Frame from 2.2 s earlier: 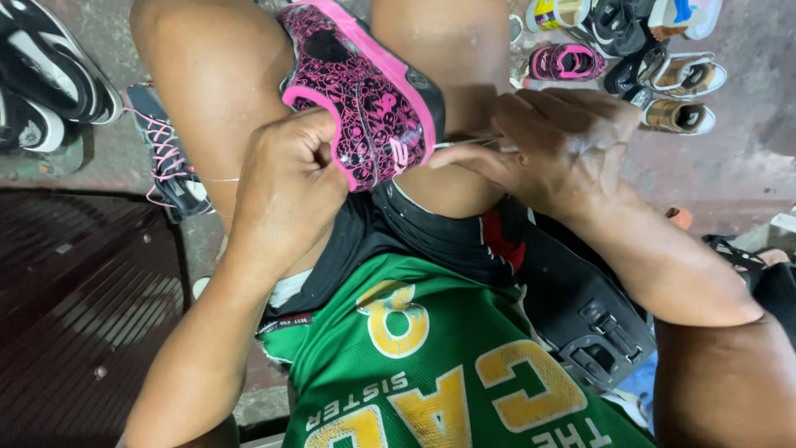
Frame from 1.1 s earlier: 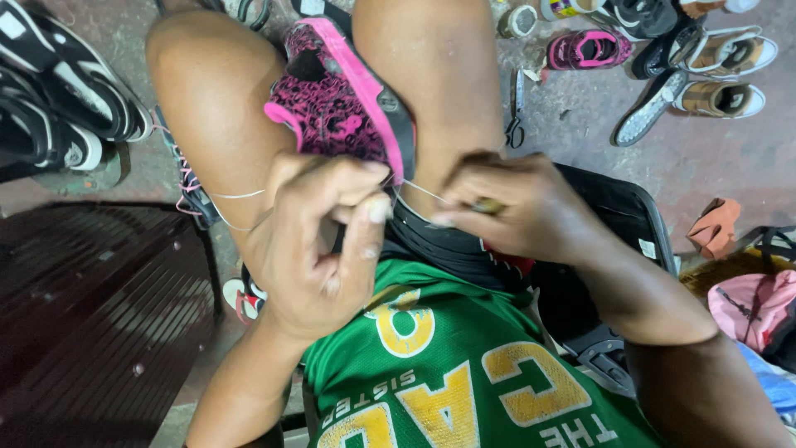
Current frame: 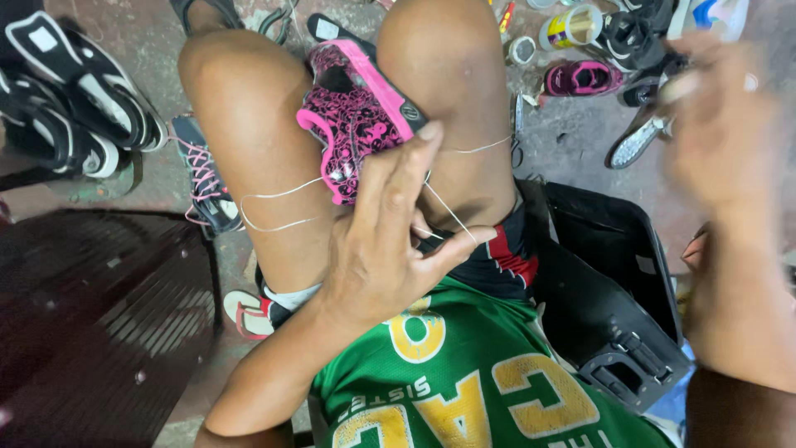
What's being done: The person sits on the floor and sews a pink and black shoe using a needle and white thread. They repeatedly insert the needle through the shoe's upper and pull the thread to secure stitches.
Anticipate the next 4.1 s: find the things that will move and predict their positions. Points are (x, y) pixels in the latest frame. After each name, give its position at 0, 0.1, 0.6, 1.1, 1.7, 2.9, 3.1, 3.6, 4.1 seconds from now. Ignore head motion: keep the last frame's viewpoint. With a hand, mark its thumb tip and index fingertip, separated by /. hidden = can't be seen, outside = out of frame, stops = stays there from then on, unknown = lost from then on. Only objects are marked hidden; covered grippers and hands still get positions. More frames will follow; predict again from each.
yellow-handled sewing awl: (682, 85) (532, 177) (488, 202) (480, 189) hidden (505, 196) (489, 191) (471, 188) (437, 168)
white thread: (445, 205) (445, 204) (441, 187) (438, 175) (429, 177) (462, 143) stops
left hand: (486, 237)/(423, 132) (485, 237)/(428, 129) (286, 231)/(260, 266) (286, 210)/(272, 194) (288, 194)/(299, 189) (379, 174)/(362, 156) (380, 175)/(366, 160) (377, 176)/(357, 159) (370, 168)/(350, 139)
right hand: (682, 107)/(664, 72) (565, 171)/(548, 137) (435, 229)/(455, 155) (454, 217)/(462, 110) (485, 184)/(496, 193) (484, 183)/(468, 161) (462, 181)/(442, 161) (469, 185)/(434, 159) (442, 169)/(439, 157)

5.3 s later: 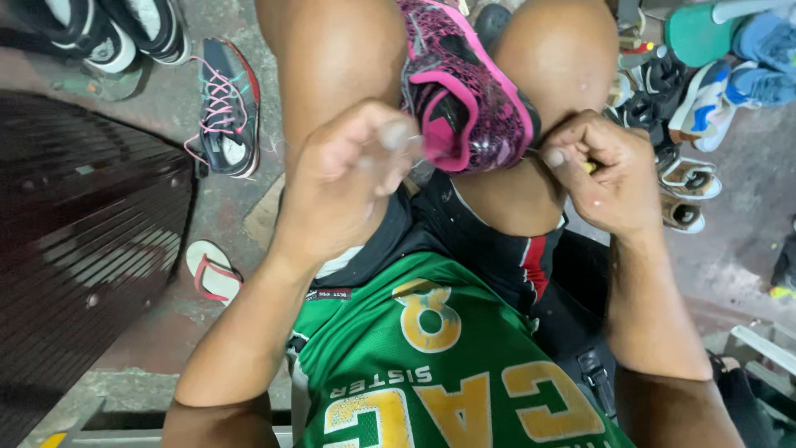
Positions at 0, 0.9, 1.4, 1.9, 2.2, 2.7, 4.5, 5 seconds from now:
pink and black patterned shoe: (470, 93) (490, 96) (495, 91) (487, 103) (479, 105) (505, 97) (485, 85) (475, 102)
yellow-handled sewing awl: (575, 163) (565, 168) (555, 163) (554, 163) (549, 165) (617, 173) hidden (650, 211)
white thread: (423, 159) (338, 147) (335, 146) (338, 150) (332, 153) (535, 168) (546, 195) (558, 184)
left hand: (393, 150)/(404, 144) (447, 149)/(454, 146) (470, 152)/(478, 152) (456, 162)/(474, 158) (438, 164)/(438, 158) (443, 145)/(436, 129) (576, 234)/(591, 87) (380, 181)/(371, 170)
right hand: (544, 151)/(553, 161) (539, 171)/(562, 162) (542, 171)/(570, 163) (551, 166)/(566, 160) (546, 174)/(574, 167) (581, 163)/(630, 186) unknown

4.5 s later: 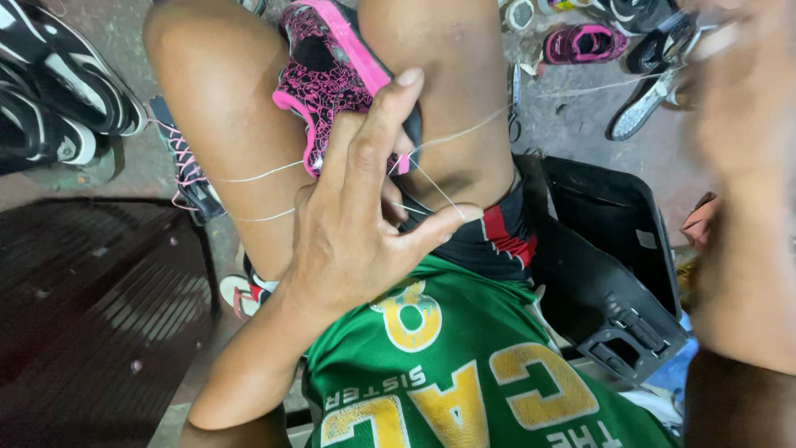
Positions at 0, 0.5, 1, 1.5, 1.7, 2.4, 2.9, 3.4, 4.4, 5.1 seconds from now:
pink and black patterned shoe: (338, 85) (349, 99) (349, 99) (349, 99) (349, 99) (332, 97) (342, 86) (343, 88) (326, 70) (362, 67)
yellow-handled sewing awl: hidden (537, 176) (462, 160) (494, 158) (505, 163) (459, 149) (501, 191) (487, 194) (422, 136) (498, 123)
white thread: (435, 184) (457, 161) (264, 179) (434, 157) (302, 180) (209, 176) (463, 125) (463, 125) (463, 125) (235, 158)
left hand: (476, 219)/(404, 68) (279, 217)/(265, 210) (214, 196)/(205, 188) (264, 186)/(263, 205) (295, 169)/(288, 163) (350, 169)/(306, 148) (376, 171)/(346, 152) (374, 171)/(347, 146) (361, 147)/(325, 103) (237, 215)/(219, 210)

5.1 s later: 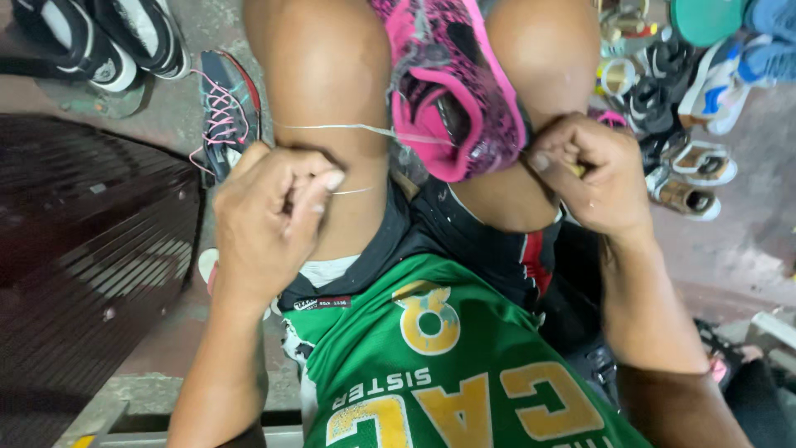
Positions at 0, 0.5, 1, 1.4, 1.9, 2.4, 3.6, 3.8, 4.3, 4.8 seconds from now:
pink and black patterned shoe: (454, 87) (477, 87) (464, 93) (451, 96) (454, 94) (452, 111) (500, 114) (488, 114) (504, 86) (477, 76)
yellow-handled sewing awl: (566, 164) (563, 165) (555, 169) (571, 176) (554, 179) (533, 184) (599, 226) (587, 227) (552, 224) (568, 192)
white thread: (354, 128) (384, 153) (379, 138) (419, 185) (324, 160) (329, 157) (523, 199) (541, 200) (510, 209) (518, 214)
left hand: (340, 178)/(331, 168) (326, 191)/(331, 191) (341, 164)/(326, 121) (381, 180)/(387, 188) (448, 160)/(440, 169) (429, 177)/(421, 190) (468, 193)/(482, 174) (534, 220)/(557, 199) (522, 210)/(540, 167) (547, 254)/(566, 140)
right hand: (537, 158)/(544, 162) (572, 156)/(571, 165) (559, 160)/(562, 171) (545, 166)/(548, 167) (527, 177)/(543, 172) (520, 186)/(544, 184) (560, 210)/(604, 225) (555, 216)/(604, 232) (515, 227)/(539, 215) (574, 190)/(579, 179)

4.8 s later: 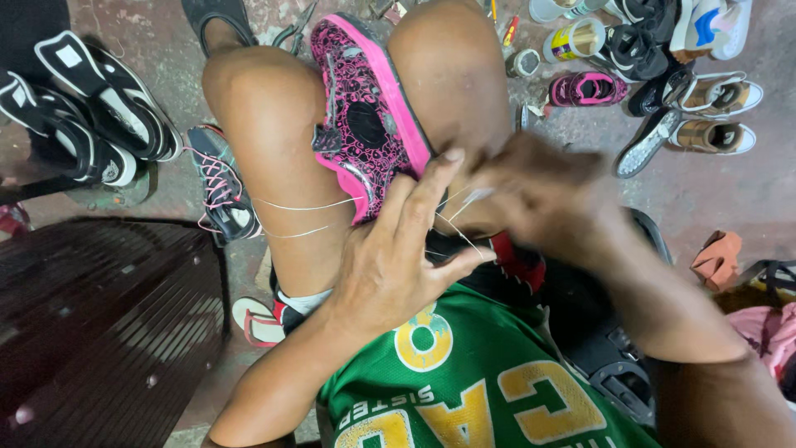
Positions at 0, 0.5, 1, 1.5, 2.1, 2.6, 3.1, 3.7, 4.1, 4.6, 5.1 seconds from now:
pink and black patterned shoe: (367, 115) (365, 112) (374, 139) (375, 132) (379, 150) (364, 128) (362, 137) (380, 153) (375, 152) (365, 142) (362, 143)
yellow-handled sewing awl: (498, 192) (527, 192) (499, 230) (463, 219) (497, 217) hidden hidden (493, 230) (470, 224) (437, 203) (437, 203)
white thread: (454, 224) (454, 228) (447, 221) (308, 220) (451, 222) (477, 175) (479, 181) (482, 187) stops
left hand: (481, 260)/(445, 158) (488, 260)/(439, 146) (329, 246)/(304, 263) (221, 224)/(214, 238) (316, 227)/(305, 259) (362, 212)/(336, 212) (349, 216)/(322, 224) (403, 222)/(380, 203) (405, 224)/(371, 203) (398, 220)/(365, 173) (387, 224)/(356, 185)
right hand: (504, 188)/(503, 178) (558, 182)/(547, 160) (462, 263)/(473, 194) (421, 238)/(442, 169) (471, 228)/(481, 215) (380, 215)/(407, 222) (423, 191)/(438, 204) (472, 223)/(457, 206) (470, 222)/(447, 203) (448, 204)/(457, 201) (421, 200)/(432, 192)

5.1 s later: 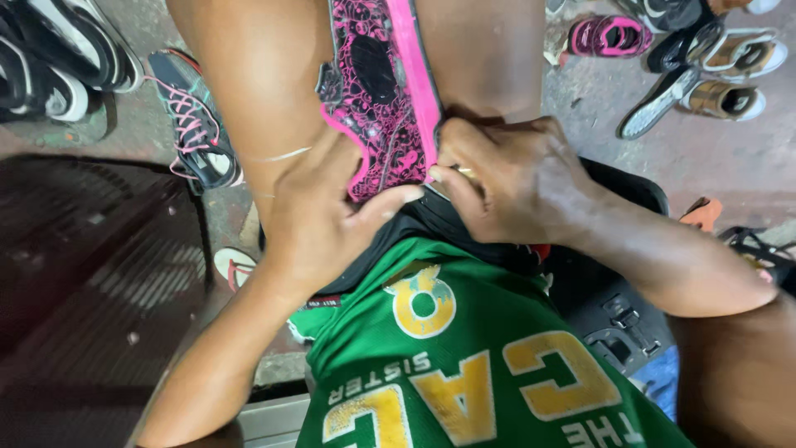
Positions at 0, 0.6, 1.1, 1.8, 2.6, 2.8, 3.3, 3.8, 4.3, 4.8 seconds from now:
pink and black patterned shoe: (379, 93) (410, 87) (394, 108) (407, 108) (401, 102) (408, 81) (398, 85) (390, 85) (397, 112) (385, 116)
yellow-handled sewing awl: (460, 171) (530, 147) (513, 163) (495, 165) (572, 178) (507, 210) (538, 215) (779, 68) (565, 208) (479, 194)
white thread: (284, 156) (339, 221) hidden hidden (497, 182) (484, 177) (469, 206) (462, 204) (501, 193) (460, 192)
left hand: (402, 195)/(368, 147) (294, 248)/(292, 237) (391, 175)/(394, 163) (407, 180)/(404, 172) (477, 207)/(484, 192) (470, 186)/(474, 167) (492, 230)/(504, 125) (502, 238)/(480, 101) (381, 225)/(363, 179) (309, 247)/(261, 215)
right hand: (441, 166)/(455, 158) (492, 148)/(509, 141) (489, 170)/(491, 153) (474, 184)/(506, 146) (521, 192)/(577, 176) (492, 229)/(515, 179) (498, 224)/(506, 204) (727, 87)/(726, 79) (555, 212)/(546, 171) (418, 203)/(455, 158)

